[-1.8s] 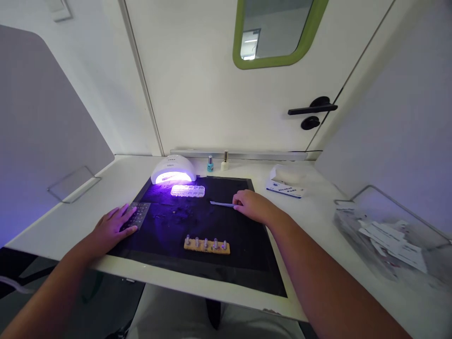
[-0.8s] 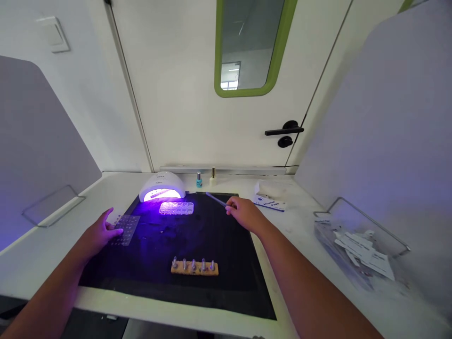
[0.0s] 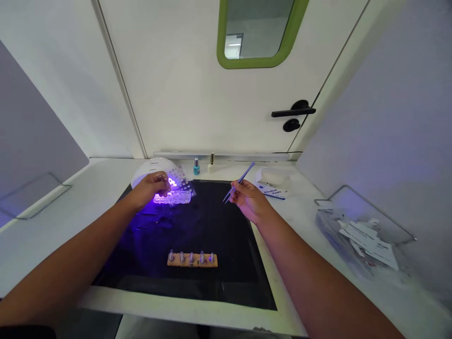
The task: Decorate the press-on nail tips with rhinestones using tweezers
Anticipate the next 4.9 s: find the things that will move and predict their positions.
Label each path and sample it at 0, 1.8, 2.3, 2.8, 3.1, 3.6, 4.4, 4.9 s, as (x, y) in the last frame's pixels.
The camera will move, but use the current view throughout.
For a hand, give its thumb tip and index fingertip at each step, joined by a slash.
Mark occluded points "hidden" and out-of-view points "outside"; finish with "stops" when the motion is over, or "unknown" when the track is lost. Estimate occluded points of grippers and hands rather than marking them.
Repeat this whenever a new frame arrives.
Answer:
clear rhinestone sticker sheet: (177, 184) (163, 230) stops
metal tweezers: (239, 183) (225, 214) stops
small white alcohol pad: hidden hidden hidden hidden (246, 180) (191, 179) (193, 181) (208, 208)
left hand: (171, 181)/(173, 179) (160, 199)/(155, 204) unknown
right hand: (229, 180)/(225, 179) (230, 206)/(234, 202) (221, 210)/(224, 205) (266, 169)/(272, 164) (233, 178)/(236, 173) (191, 184)/(193, 178) (189, 182)/(194, 181) (207, 205)/(211, 210)

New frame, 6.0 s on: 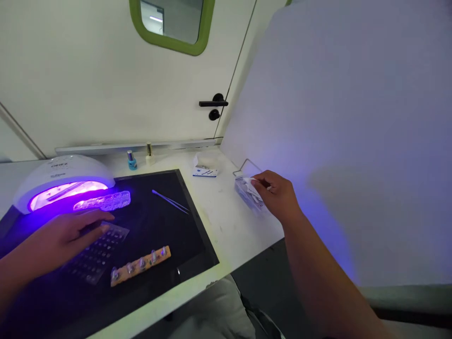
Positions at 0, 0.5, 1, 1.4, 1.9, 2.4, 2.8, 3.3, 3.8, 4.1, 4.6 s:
wooden holder with nail tips: (141, 265) (141, 265) (143, 231) (141, 236) (141, 236) (141, 236) (141, 238) (141, 236) (140, 237) (141, 235) (142, 232)
small white alcohol pad: (249, 182) (179, 214) (158, 179) (149, 207) (150, 201) (154, 212) (154, 213) (151, 212) (151, 212) (148, 212) (150, 221)
left hand: (107, 223)/(114, 220) (115, 283)/(143, 237) (126, 252)/(138, 231) (142, 221)/(143, 201) (145, 198)/(153, 200) (153, 209)/(156, 213) (151, 211)/(157, 213) (147, 211)/(151, 214) (149, 211)/(149, 215) (145, 211)/(148, 213) (146, 220)/(151, 221)
right hand: (247, 178)/(249, 182) (181, 214)/(193, 217) (161, 182)/(169, 181) (151, 207)/(154, 208) (160, 205)/(160, 202) (170, 247)/(152, 223) (159, 249)/(147, 222) (158, 246)/(147, 222) (157, 246)/(146, 221) (161, 247)/(148, 220) (159, 257)/(146, 228)

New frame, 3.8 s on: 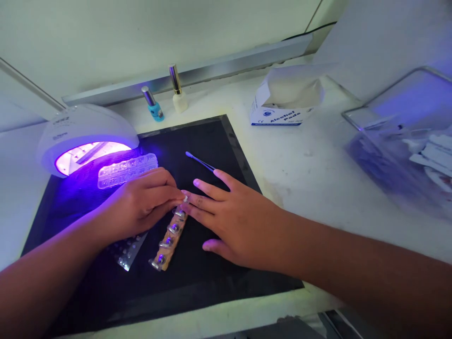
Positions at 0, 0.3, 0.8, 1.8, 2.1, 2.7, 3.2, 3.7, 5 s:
wooden holder with nail tips: (172, 235) (173, 234) (173, 231) (173, 232) (172, 232) (167, 238) (171, 229) stops
small white alcohol pad: (184, 199) (179, 202) (183, 215) (180, 215) (178, 211) (164, 233) (173, 231) (171, 233) (164, 239)
left hand: (180, 198)/(183, 202) (174, 201)/(179, 203) (177, 214)/(184, 215) (173, 214)/(180, 216) (173, 212)/(178, 215) (160, 233)/(166, 232) (169, 228)/(179, 230) (167, 231)/(171, 233) (159, 243)/(160, 249)
right hand: (198, 243)/(182, 206) (204, 246)/(184, 205) (201, 265)/(181, 220) (194, 258)/(175, 216) (194, 257)/(175, 215) (198, 273)/(186, 232) (187, 277)/(165, 227) (187, 275)/(166, 228) (182, 289)/(161, 242)

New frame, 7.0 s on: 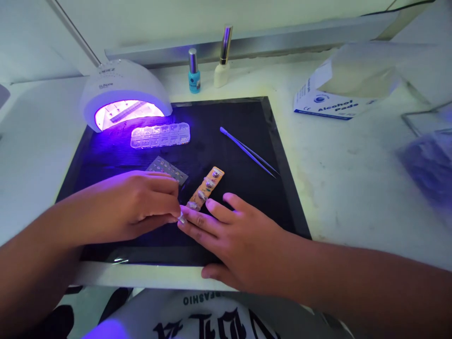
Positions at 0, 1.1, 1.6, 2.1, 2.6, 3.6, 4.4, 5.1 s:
clear rhinestone sticker sheet: (165, 173) (165, 173) (165, 173) (165, 173) (165, 173) (165, 173) (165, 173) (161, 186)
metal tweezers: (249, 151) (249, 151) (249, 151) (249, 151) (249, 151) (242, 142) (243, 144) (328, 95)
wooden holder with nail tips: (202, 195) (203, 207) (203, 207) (203, 207) (203, 207) (203, 207) (215, 225) (215, 223)
small white alcohol pad: (181, 218) (177, 169) (253, 166) hidden hidden hidden hidden hidden
left hand: (176, 213)/(171, 227) (171, 168)/(173, 171) (261, 164)/(249, 165) unknown
right hand: (195, 265)/(179, 220) (209, 293)/(222, 261) (235, 236)/(269, 236) (241, 244)/(274, 237) (241, 219)/(277, 220) (252, 148)/(254, 142) (249, 151)/(249, 153) (307, 93)/(308, 106)

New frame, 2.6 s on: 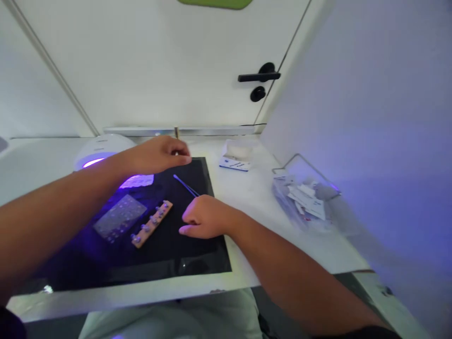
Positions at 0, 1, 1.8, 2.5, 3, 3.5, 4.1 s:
clear rhinestone sticker sheet: (119, 218) (119, 218) (119, 218) (123, 210) (126, 208) (121, 212) (122, 197)
metal tweezers: (187, 186) (185, 180) (187, 182) (209, 159) (208, 165) stops
wooden holder with nail tips: (153, 224) (153, 224) (157, 235) (155, 232) stops
left hand: (192, 160)/(184, 165) (131, 249)/(132, 230) (135, 239)/(142, 236) (125, 210)/(124, 192) (128, 213)/(132, 186) (123, 200)/(130, 184) (123, 185)/(124, 188)
right hand: (178, 231)/(199, 228) (190, 184)/(192, 181) (191, 186)/(192, 188) (203, 158)/(208, 163) (202, 161)/(210, 165) stops

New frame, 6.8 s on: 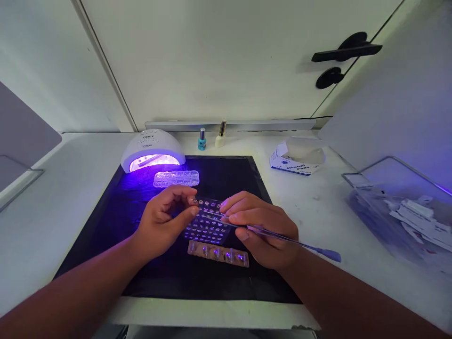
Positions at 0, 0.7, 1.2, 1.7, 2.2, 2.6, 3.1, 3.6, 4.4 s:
clear rhinestone sticker sheet: (207, 222) (206, 223) (204, 220) (205, 223) (191, 233) (194, 237) stops
metal tweezers: (268, 234) (270, 234) (271, 235) (274, 235) (276, 244) (277, 244) (275, 245) stops
left hand: (197, 207)/(198, 195) (198, 209)/(199, 195) (197, 208)/(198, 201) (196, 206)/(202, 204) (192, 210)/(199, 211) (197, 218)/(203, 217) stops
right hand: (235, 231)/(227, 227) (235, 232)/(227, 226) (237, 234)/(228, 227) (236, 232)/(231, 226) (241, 242)/(228, 231) (237, 239)/(227, 234) (232, 239)/(224, 237) (235, 238)/(226, 236) (236, 241)/(226, 236)

